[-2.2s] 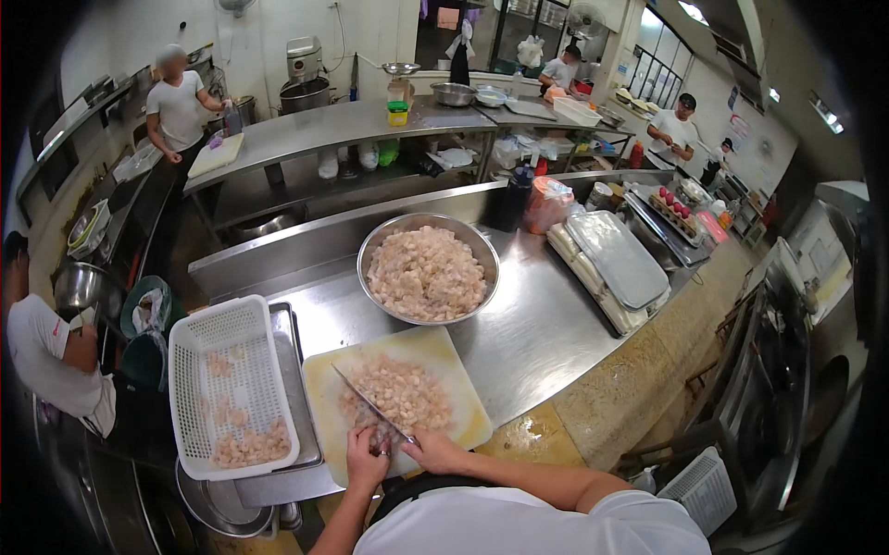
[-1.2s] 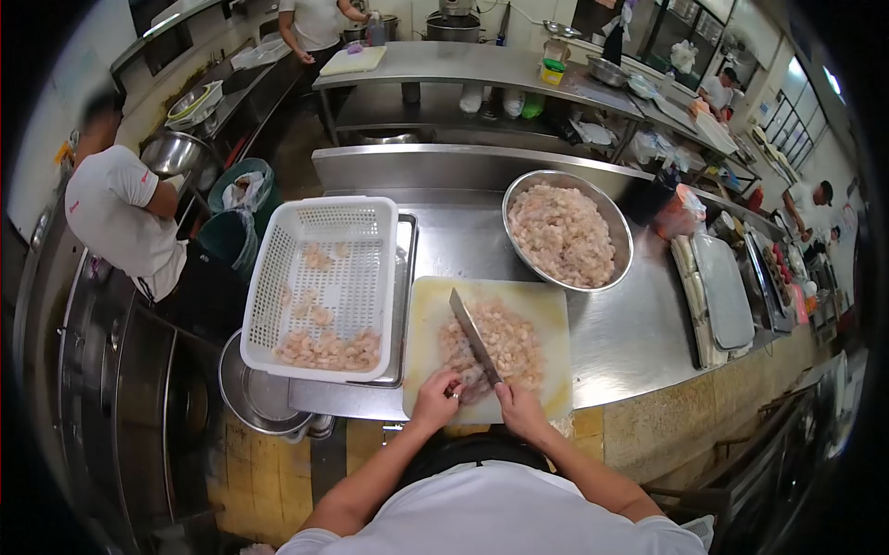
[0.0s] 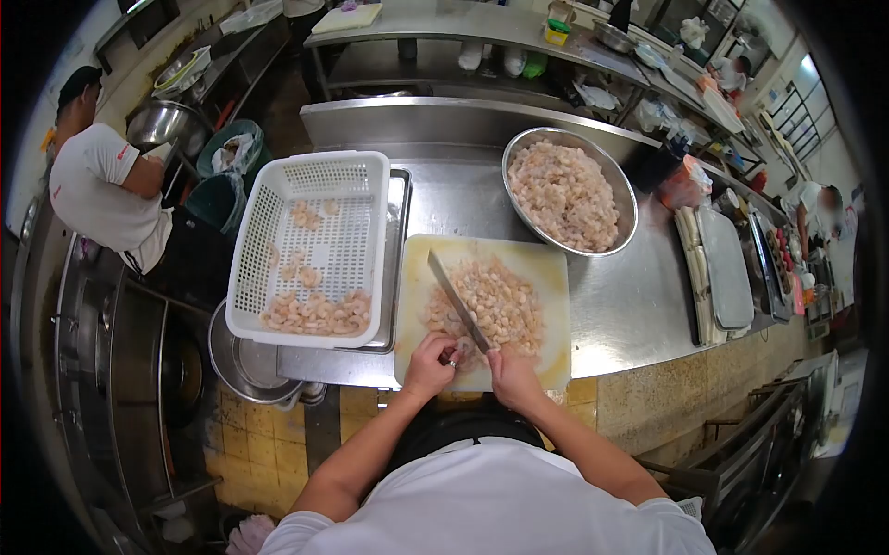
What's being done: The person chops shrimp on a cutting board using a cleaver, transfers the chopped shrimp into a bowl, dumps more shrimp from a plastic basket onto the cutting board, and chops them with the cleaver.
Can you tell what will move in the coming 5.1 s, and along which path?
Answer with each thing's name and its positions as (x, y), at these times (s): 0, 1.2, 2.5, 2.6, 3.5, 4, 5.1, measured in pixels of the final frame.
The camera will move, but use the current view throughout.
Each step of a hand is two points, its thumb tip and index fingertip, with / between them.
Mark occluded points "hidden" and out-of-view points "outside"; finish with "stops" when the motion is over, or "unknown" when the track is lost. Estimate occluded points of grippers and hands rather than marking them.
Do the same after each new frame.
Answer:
steel cleaver: (460, 304) (474, 288) (470, 282) (472, 275) (469, 288) (463, 307) (484, 288)
right hand: (493, 350)/(498, 360) (507, 333)/(513, 347) (508, 333)/(511, 347) (509, 331)/(512, 342) (507, 345)/(511, 356) (494, 352)/(500, 363) (519, 344)/(523, 360)

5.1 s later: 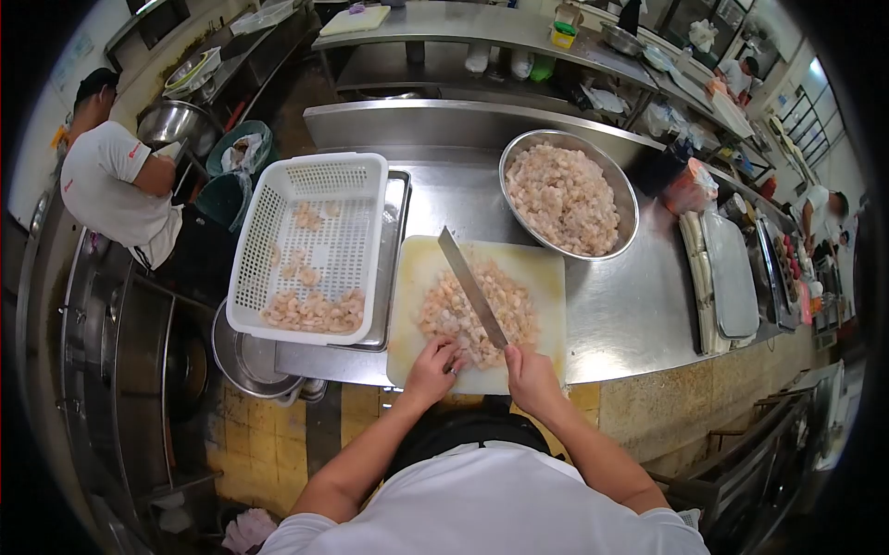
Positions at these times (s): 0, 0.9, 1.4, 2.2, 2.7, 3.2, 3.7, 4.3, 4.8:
steel cleaver: (474, 290) (465, 296) (467, 301) (475, 279) (465, 287) (460, 302) (462, 300) (457, 293) (457, 313)
left hand: (462, 360)/(459, 345) (440, 367)/(447, 357) (449, 357)/(450, 351) (462, 343)/(459, 335) (446, 357)/(437, 343) (452, 346)/(446, 345) (446, 343)/(440, 338) (428, 328)/(418, 307) (435, 348)/(429, 326)
right hand: (507, 347)/(512, 363) (497, 347)/(502, 363) (498, 345)/(504, 359) (510, 342)/(512, 357) (496, 344)/(502, 360) (490, 346)/(496, 361) (491, 346)/(496, 359) (486, 348)/(491, 364) (485, 360)/(488, 371)

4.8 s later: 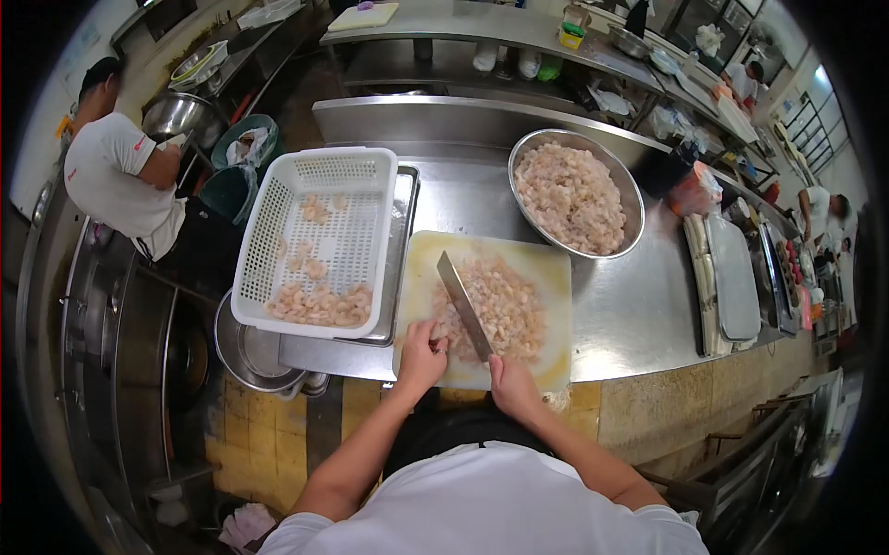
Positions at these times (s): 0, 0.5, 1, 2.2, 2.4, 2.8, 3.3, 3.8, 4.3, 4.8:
steel cleaver: (465, 308) (488, 291) (476, 320) (450, 304) (457, 291) (461, 288) (448, 303) stops
left hand: (442, 343)/(436, 321) (461, 363)/(446, 330) (443, 353)/(444, 338) (439, 355)/(438, 348) stops
right hand: (492, 355)/(495, 367) (521, 342)/(524, 360) (502, 370)/(508, 383) (470, 355)/(476, 369) (474, 353)/(480, 370) (477, 350)/(482, 367) (470, 353)/(476, 366) (471, 353)/(477, 367) stops

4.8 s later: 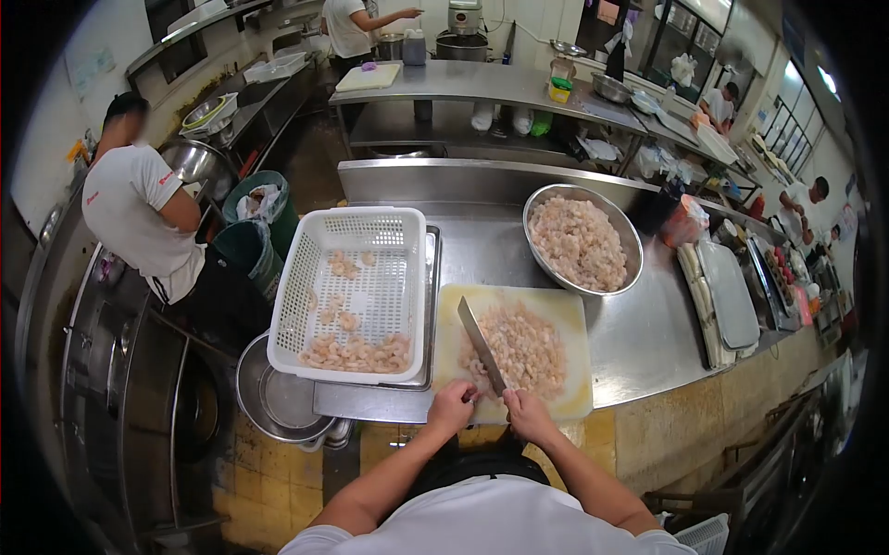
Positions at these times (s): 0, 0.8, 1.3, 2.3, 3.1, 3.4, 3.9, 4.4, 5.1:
steel cleaver: (482, 348) (495, 328) (493, 343) (529, 323) (517, 331) (519, 317) (506, 341) (506, 336) (485, 341)
right hand: (505, 393)/(511, 408) (518, 384)/(519, 398) (514, 387)/(520, 400) (552, 374)/(552, 389) (539, 377)/(542, 394) (541, 371)/(545, 388) (528, 383)/(534, 394) (532, 379)/(536, 394) (509, 386)/(514, 398)

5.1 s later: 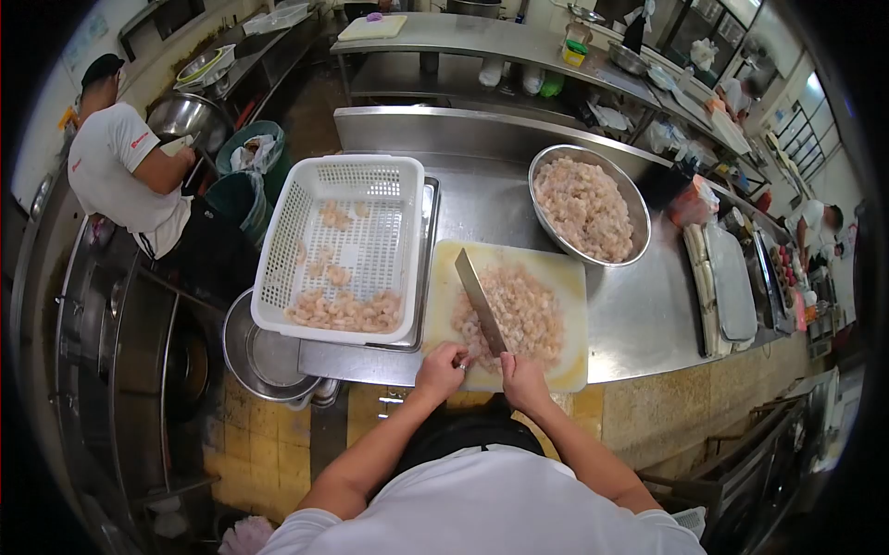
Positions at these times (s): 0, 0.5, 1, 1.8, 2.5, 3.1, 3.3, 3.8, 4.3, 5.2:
steel cleaver: (481, 304) (474, 304) (470, 311) (486, 316) (459, 317) (474, 305) (477, 312) (472, 303) (462, 298) (483, 307)
left hand: (470, 360)/(464, 355) (464, 359)/(460, 354) (465, 355)/(454, 360) (465, 354)/(453, 358) (448, 358)/(439, 359) (446, 368)/(439, 367) (448, 362)/(441, 361) (445, 363)/(440, 362) stops
right hand: (503, 354)/(508, 366) (503, 354)/(509, 369) (505, 362)/(513, 375) (515, 364)/(522, 374) (485, 367)/(492, 381) (501, 362)/(506, 377) (500, 361)/(508, 374) (498, 356)/(504, 370) (484, 349)/(488, 364) (503, 362)/(507, 376)

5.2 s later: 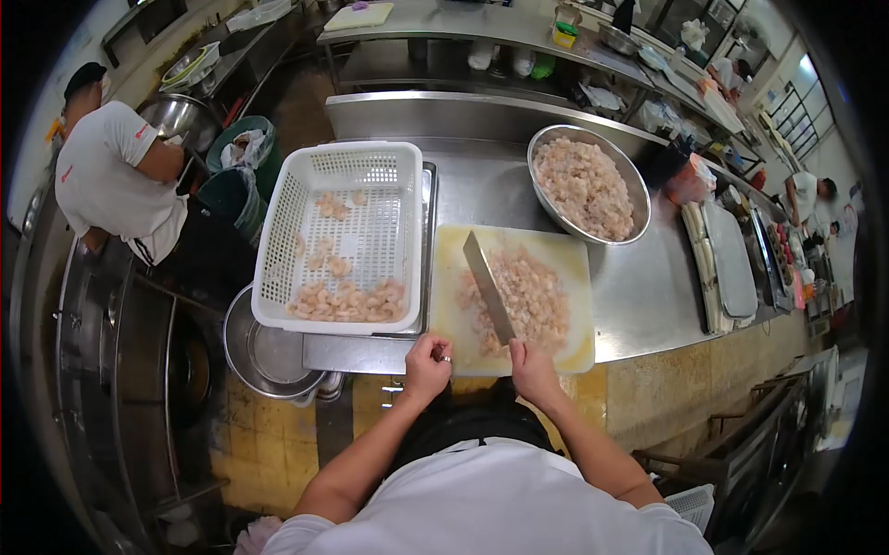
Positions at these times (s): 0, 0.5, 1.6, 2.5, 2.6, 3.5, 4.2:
steel cleaver: (489, 290) (518, 270) (581, 257) (524, 275) (528, 292) (589, 314) (517, 319)
pile of chopped shrimp: (515, 301) (515, 301) (515, 301) (508, 311) (510, 314) (512, 320) (506, 315)
left hand: (447, 347)/(444, 346) (454, 343)/(450, 342) (553, 358)/(556, 348) (464, 295)/(457, 287) (457, 292)/(449, 284) (493, 281)/(482, 254) (514, 303)/(497, 260)
right hand: (512, 345)/(517, 359) (539, 329)/(543, 345) (609, 302)/(608, 319) (561, 305)/(574, 309) (570, 324)/(581, 326) (607, 354)/(597, 374) (528, 352)/(519, 377)

